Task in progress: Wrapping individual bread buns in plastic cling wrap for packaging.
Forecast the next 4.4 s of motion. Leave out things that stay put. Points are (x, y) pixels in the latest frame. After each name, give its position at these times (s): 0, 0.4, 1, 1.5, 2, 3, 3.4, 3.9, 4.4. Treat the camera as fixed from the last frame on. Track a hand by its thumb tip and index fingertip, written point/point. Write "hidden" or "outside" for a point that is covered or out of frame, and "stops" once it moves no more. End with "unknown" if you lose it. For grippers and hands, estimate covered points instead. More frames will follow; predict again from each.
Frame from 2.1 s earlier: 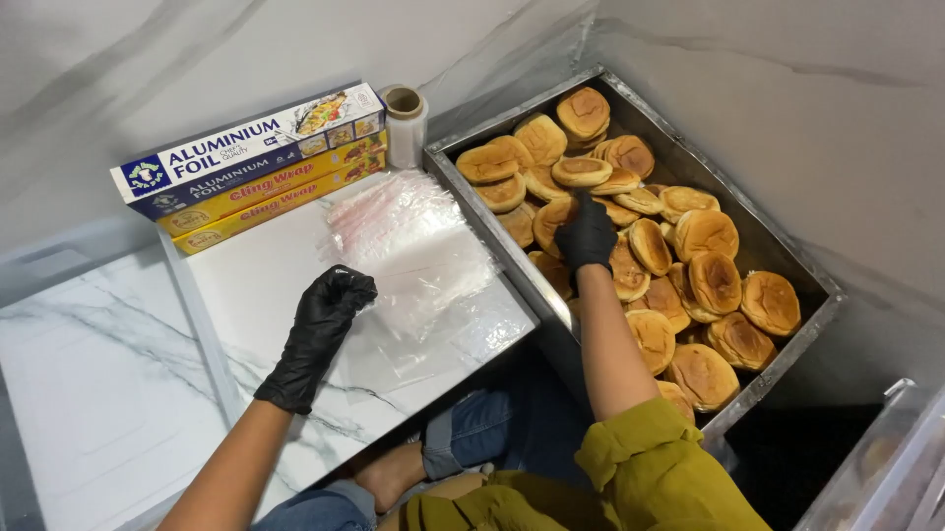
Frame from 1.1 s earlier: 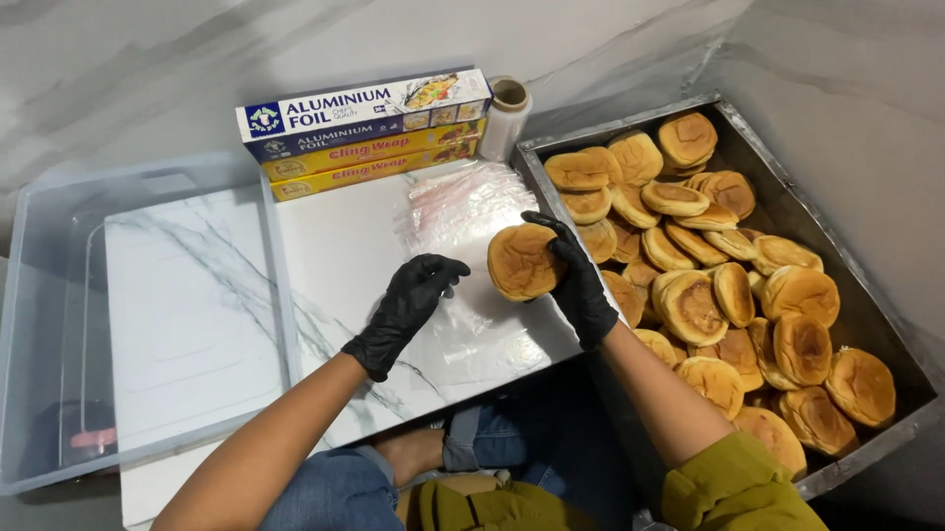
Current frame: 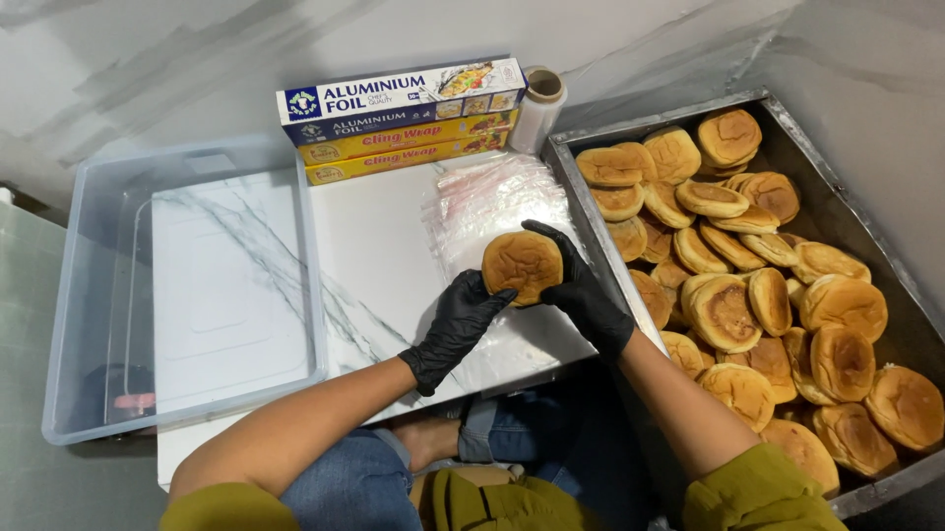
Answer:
right hand: (532, 295)/(534, 219) (527, 285)/(531, 216) (526, 282)/(529, 217) (523, 279)/(534, 220) (531, 279)/(531, 220) (521, 271)/(535, 223) (521, 268)/(536, 231) (522, 268)/(536, 230) (520, 278)/(534, 229)

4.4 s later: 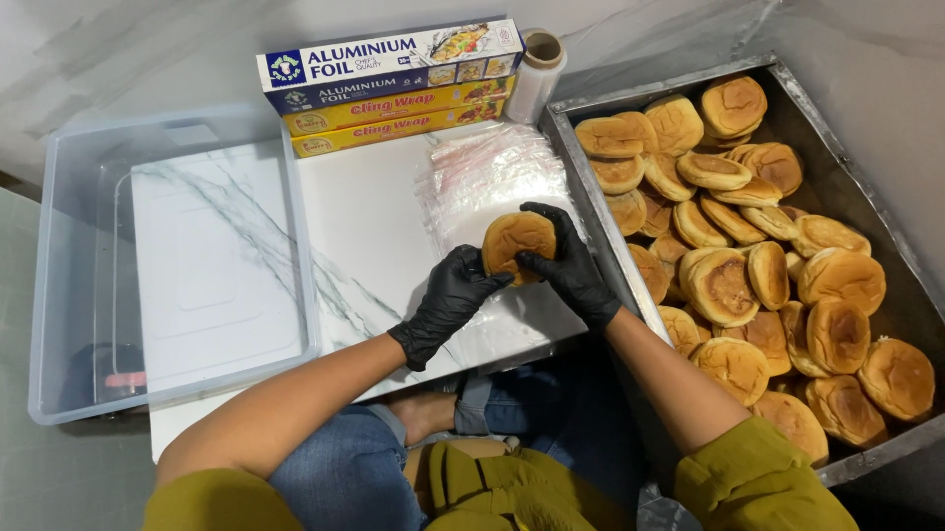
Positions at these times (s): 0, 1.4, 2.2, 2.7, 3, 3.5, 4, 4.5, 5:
round golden bread bun: (518, 248) (507, 235) (526, 227) (578, 180) (582, 185) (573, 194) (565, 201) (525, 238) (520, 239)
left hand: (519, 278)/(496, 269) (501, 253)/(484, 248) (497, 244)/(485, 246) (498, 264)/(473, 214) (498, 268)/(494, 245) (499, 262)/(490, 254) (517, 296)/(513, 269) (502, 280)/(501, 260) (492, 269)/(487, 256)
right hand: (517, 254)/(532, 203) (556, 237)/(541, 208) (526, 238)/(531, 212) (585, 209)/(590, 189) (576, 225)/(585, 186) (587, 213)/(594, 182) (559, 215)/(566, 174) (527, 239)/(531, 191) (529, 262)/(529, 200)

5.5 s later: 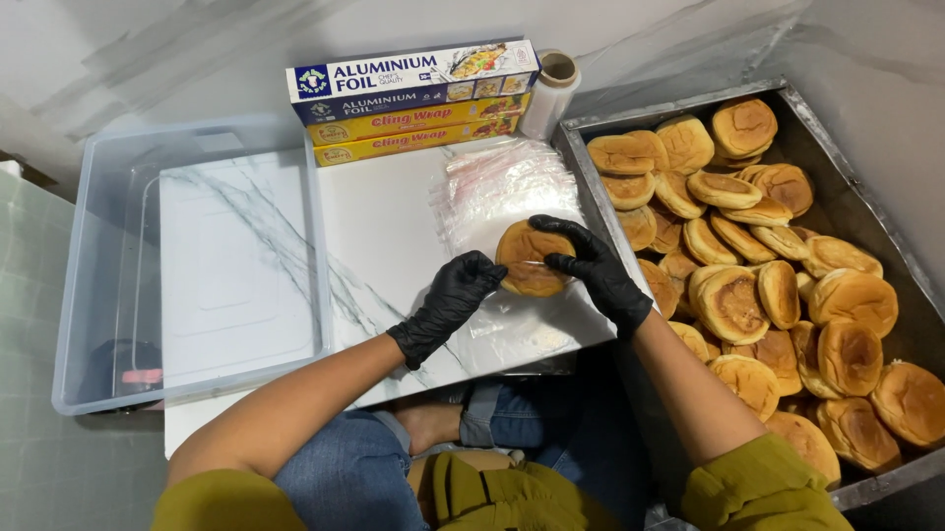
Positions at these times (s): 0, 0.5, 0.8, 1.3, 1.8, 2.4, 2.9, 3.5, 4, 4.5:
round golden bread bun: (534, 258) (534, 271) (528, 274) (524, 274) (520, 285) (527, 268) (528, 282) (520, 266) (524, 280) (528, 274)
left hand: (508, 276)/(497, 274) (505, 267)/(493, 273) (499, 259)/(488, 268) (493, 251)/(485, 264) (494, 249)/(483, 258) (519, 288)/(517, 270) (519, 282)/(518, 266) (511, 267)/(506, 251) (504, 242)/(511, 234) (498, 269)/(507, 254)
right hand: (540, 259)/(539, 220) (536, 255)/(530, 231) (538, 275)/(530, 238) (528, 290)/(527, 245) (523, 276)/(521, 254) (533, 249)/(532, 226) (553, 238)/(542, 239) (542, 242)/(540, 223) (523, 265)/(518, 233) (531, 253)/(534, 222)

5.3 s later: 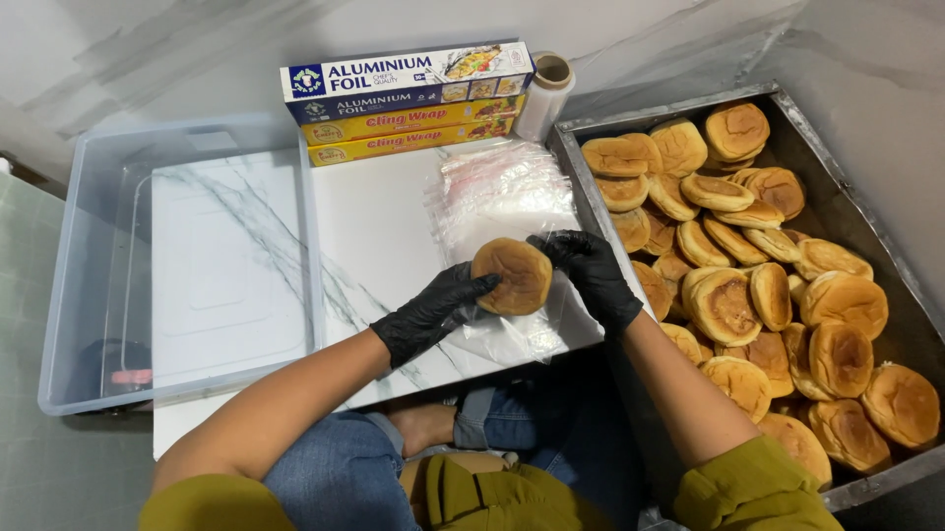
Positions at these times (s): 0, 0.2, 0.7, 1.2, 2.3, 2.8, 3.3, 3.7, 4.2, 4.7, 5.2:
round golden bread bun: (511, 276) (510, 272) (505, 266) (514, 279) (526, 260) (517, 243) (506, 255) (505, 253) (501, 256) (494, 258) (491, 259)
clear plastic bag: (514, 296) (513, 292) (511, 283) (513, 290) (517, 254) stops
left hand: (509, 275)/(513, 265) (507, 273)/(509, 265) (505, 265)/(499, 251) (499, 263)/(514, 247) (435, 223)/(486, 235) (500, 261)/(497, 242) (492, 253)/(493, 240) (489, 245)/(489, 239) (495, 247)/(493, 234) (506, 270)/(499, 239) (510, 276)/(500, 244)
right hand: (539, 239)/(542, 237) (550, 235)/(547, 229) (545, 240)/(548, 227) (526, 251)/(527, 237) (546, 235)/(541, 222) (553, 226)/(554, 218) (550, 250)/(538, 232) (542, 275)/(546, 246) (536, 264)/(536, 246) (547, 252)/(536, 247) (545, 257)/(535, 255)

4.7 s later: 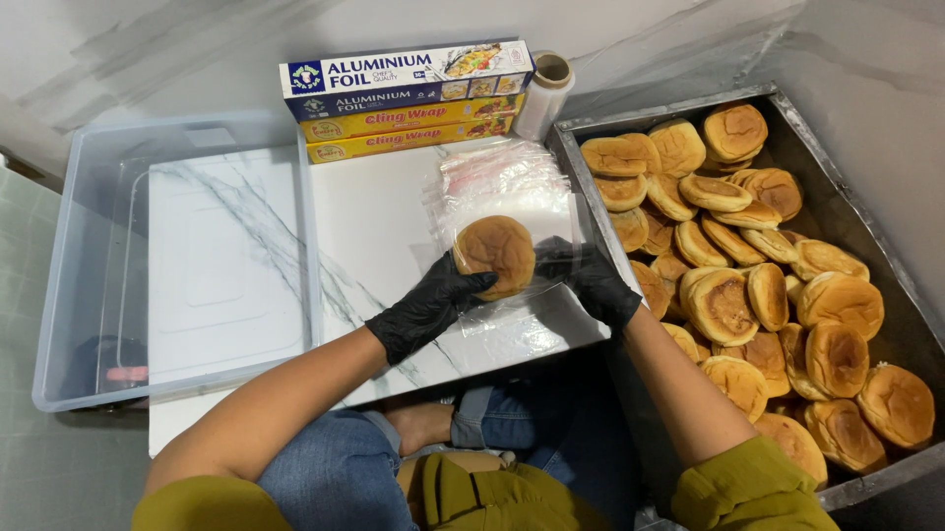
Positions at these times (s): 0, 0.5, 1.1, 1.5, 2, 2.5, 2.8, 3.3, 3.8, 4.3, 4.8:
round golden bread bun: (493, 257) (491, 258) (496, 265) (502, 269) (508, 268) (506, 265) (499, 262) (495, 278) (474, 258) (469, 251) (467, 237)
clear plastic bag: (517, 257) (517, 255) (523, 263) (530, 271) (535, 273) (531, 274) (524, 269) (524, 278) (505, 255) (496, 240) (494, 227)
left hand: (505, 269)/(499, 239) (510, 275)/(500, 243) (512, 290)/(504, 243) (513, 315)/(510, 251) (511, 321)/(509, 248) (517, 307)/(512, 250) (503, 281)/(501, 252) (506, 267)/(506, 244) (479, 244)/(473, 228) (465, 235)/(461, 226) (470, 226)/(457, 206)
right hand: (546, 252)/(535, 247) (544, 256)/(534, 255) (547, 260)/(546, 244) (533, 249)/(529, 226) (506, 269)/(509, 251) (522, 253)/(526, 247) (520, 251)/(530, 246) (535, 256)/(525, 242) (607, 208)/(548, 216) (536, 249)/(536, 229) (538, 235)/(532, 242)

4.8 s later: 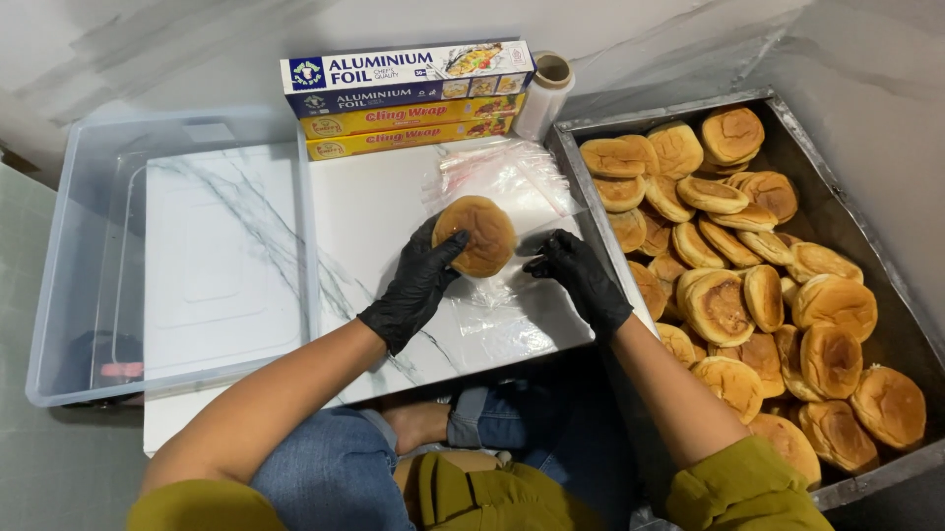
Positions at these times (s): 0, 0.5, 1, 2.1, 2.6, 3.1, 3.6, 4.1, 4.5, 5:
round golden bread bun: (474, 236) (485, 235) (496, 245) (518, 256) (511, 249) (510, 253) (506, 244) (512, 236) stops
clear plastic bag: (501, 226) (510, 221) (512, 225) (520, 236) (516, 236) (514, 238) (512, 233) (516, 227) (517, 234) (514, 236)
left hand: (477, 225)/(463, 205) (489, 227)/(472, 204) (470, 221)/(474, 212) (490, 241)/(490, 217) (485, 228)/(483, 215) (478, 233)/(477, 220) (479, 222)/(472, 215) (474, 225)/(474, 216) (479, 232)/(472, 221) (471, 234)/(467, 227)
right hand: (544, 235)/(537, 241) (535, 238)/(540, 233) (543, 231)/(548, 234) (554, 219)/(559, 225) (551, 224)/(562, 218) (554, 229)/(556, 229) (557, 232)/(562, 232) (558, 232)/(566, 228) (545, 234)/(556, 222) (561, 229)/(563, 226)

